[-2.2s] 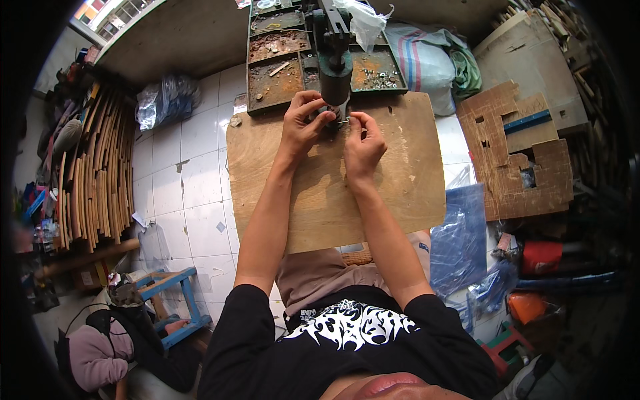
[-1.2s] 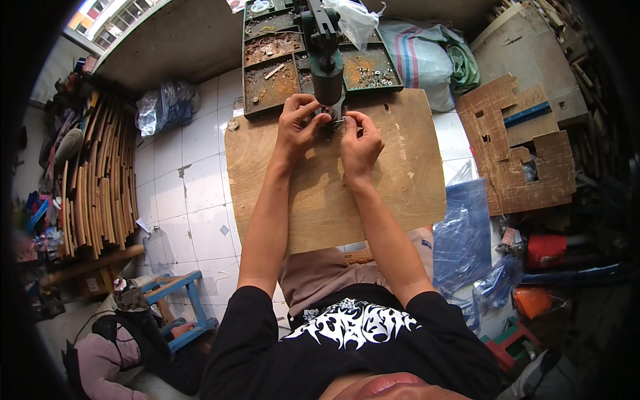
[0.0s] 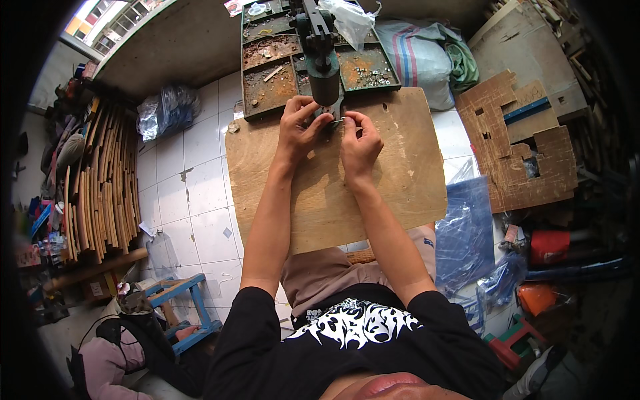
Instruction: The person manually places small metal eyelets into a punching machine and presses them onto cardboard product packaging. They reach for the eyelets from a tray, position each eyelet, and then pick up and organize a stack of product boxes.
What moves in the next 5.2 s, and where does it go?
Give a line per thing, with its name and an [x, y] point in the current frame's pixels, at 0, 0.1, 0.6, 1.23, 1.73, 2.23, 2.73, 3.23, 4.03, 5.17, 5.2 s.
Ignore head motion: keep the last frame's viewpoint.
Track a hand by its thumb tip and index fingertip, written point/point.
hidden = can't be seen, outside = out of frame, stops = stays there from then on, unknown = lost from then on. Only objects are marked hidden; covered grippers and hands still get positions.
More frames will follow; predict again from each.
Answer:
small bent metal wire pin: [339, 120] [339, 120] [338, 122] [340, 119] [344, 119] [346, 119] [346, 118] [345, 119] [345, 118] [383, 120] [385, 122]
right hand: [349, 119]/[348, 117] [349, 120]/[348, 117] [348, 120]/[348, 117] [350, 117]/[349, 113] [352, 116]/[352, 113] [353, 117]/[353, 113] [354, 118]/[353, 114] [352, 118]/[352, 114] [353, 119]/[353, 115] [389, 118]/[385, 116] [392, 120]/[388, 118]

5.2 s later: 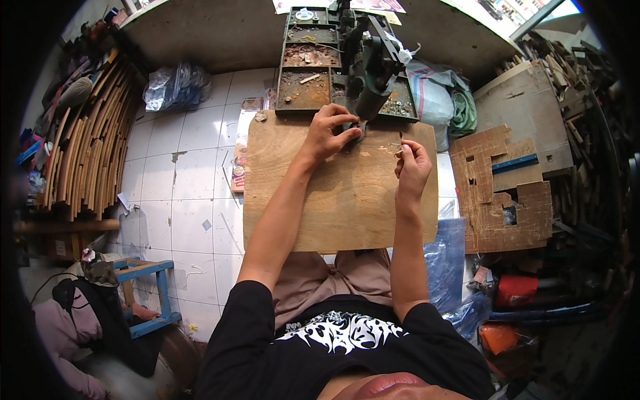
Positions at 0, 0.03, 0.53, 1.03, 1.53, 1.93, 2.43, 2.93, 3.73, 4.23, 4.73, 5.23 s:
small bent metal wire pin: [398, 145] [400, 147] [396, 187] [367, 175] [360, 178] stops
stack of printed cardboard packaging: [239, 155] [239, 155] [239, 155] [239, 155] [239, 155] [239, 155] [239, 155] [239, 155] [247, 145] [243, 140] [234, 144] [236, 243]
left hand: [359, 134]/[355, 120] [359, 133]/[354, 120] [321, 105]/[329, 101] [287, 154]/[328, 149] [319, 239]/[371, 216] [176, 232]/[201, 250] [230, 205]/[233, 206] [244, 198]/[245, 204] [243, 191]/[249, 194] [245, 177]/[247, 180] [238, 189]/[238, 187] [244, 295]/[243, 290]
right hand: [405, 145]/[401, 142] [407, 147]/[404, 144] [402, 187]/[399, 180] [371, 176]/[374, 163] [352, 256]/[345, 218] [374, 207]/[374, 194] [480, 215]/[482, 214] [451, 295]/[449, 302] [453, 290]/[452, 297] [450, 289]/[448, 295] [421, 288]/[419, 291] [393, 281]/[392, 282]

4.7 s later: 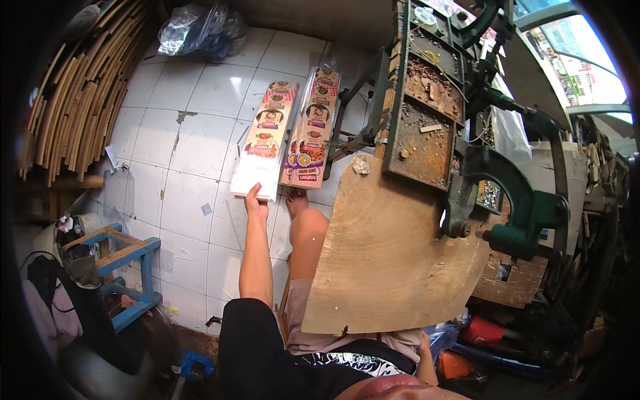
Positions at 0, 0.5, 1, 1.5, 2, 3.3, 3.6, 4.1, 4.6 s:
stack of printed cardboard packaging: [266, 135] [257, 275] [235, 260] [189, 229] [282, 130] [453, 335] [436, 319] [424, 280] [423, 283]
left hand: [256, 186]/[255, 181] [248, 312]/[245, 305] [220, 300]/[217, 290] [208, 332]/[194, 310] [240, 353]/[227, 312] [407, 369]/[418, 335] [351, 358]/[353, 314] [292, 301]/[277, 292] [283, 297]/[267, 286]
right hand: [416, 328]/[412, 328] [389, 310]/[388, 309] [377, 300]/[374, 300] [373, 303]/[371, 301] [376, 299]/[375, 296] [498, 339]/[499, 319] [499, 314]/[504, 300] [485, 290]/[494, 270] [473, 285]/[488, 270]

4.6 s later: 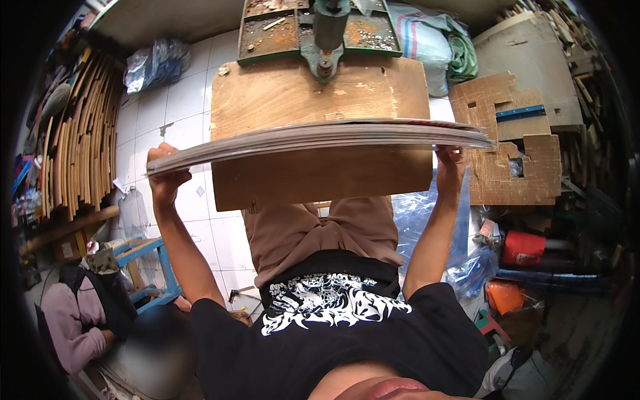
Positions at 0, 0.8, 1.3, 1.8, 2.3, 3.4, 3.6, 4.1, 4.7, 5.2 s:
stack of printed cardboard packaging: [325, 137] [343, 138] [346, 137] [342, 134] [331, 135] [351, 156] [358, 157] [360, 164] stops
left hand: [188, 173]/[170, 161] [152, 178]/[159, 151] [142, 170]/[161, 136] [148, 175]/[165, 140] [153, 169]/[154, 136] [136, 172]/[147, 168] [135, 174]/[146, 168] [126, 184]/[138, 176] stops
right hand: [438, 150]/[453, 132] [507, 152]/[483, 114] [515, 143]/[470, 104] [519, 149]/[473, 107] [520, 154]/[470, 109] [491, 146]/[470, 141] [501, 152]/[482, 139] [482, 159]/[481, 156] stops

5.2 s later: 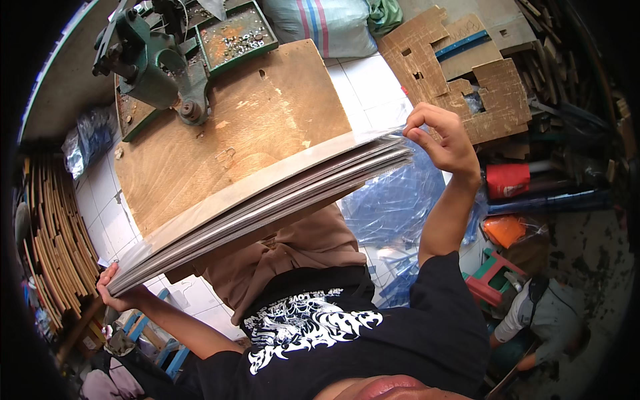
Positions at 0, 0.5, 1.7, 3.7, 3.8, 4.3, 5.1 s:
stack of printed cardboard packaging: [266, 202] [266, 199] [269, 199] [212, 201] [211, 200] [216, 227] [219, 233]
left hand: [101, 288]/[106, 276] [102, 288]/[107, 277] [101, 288]/[106, 275] [95, 260]/[107, 260] [96, 259]/[108, 259] [112, 282]/[118, 273] [121, 291]/[125, 280]
right hand: [409, 132]/[411, 131] [403, 116]/[398, 116] [407, 135]/[403, 117] [419, 122]/[407, 95] [415, 121]/[401, 92] [405, 133]/[403, 116] [244, 166]/[235, 151]

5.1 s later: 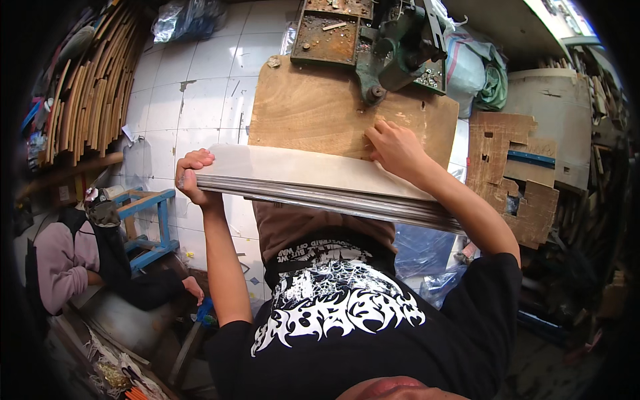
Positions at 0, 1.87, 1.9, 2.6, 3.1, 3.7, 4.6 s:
small bent metal wire pin: [368, 142] [374, 110] [374, 110] [376, 107] [373, 107] [315, 93] hidden
right hand: [373, 153]/[374, 139] [380, 113]/[388, 111] [380, 113]/[388, 111] [383, 108]/[389, 108] [382, 110]/[388, 111] [315, 100]/[318, 99] [445, 196]/[453, 167]

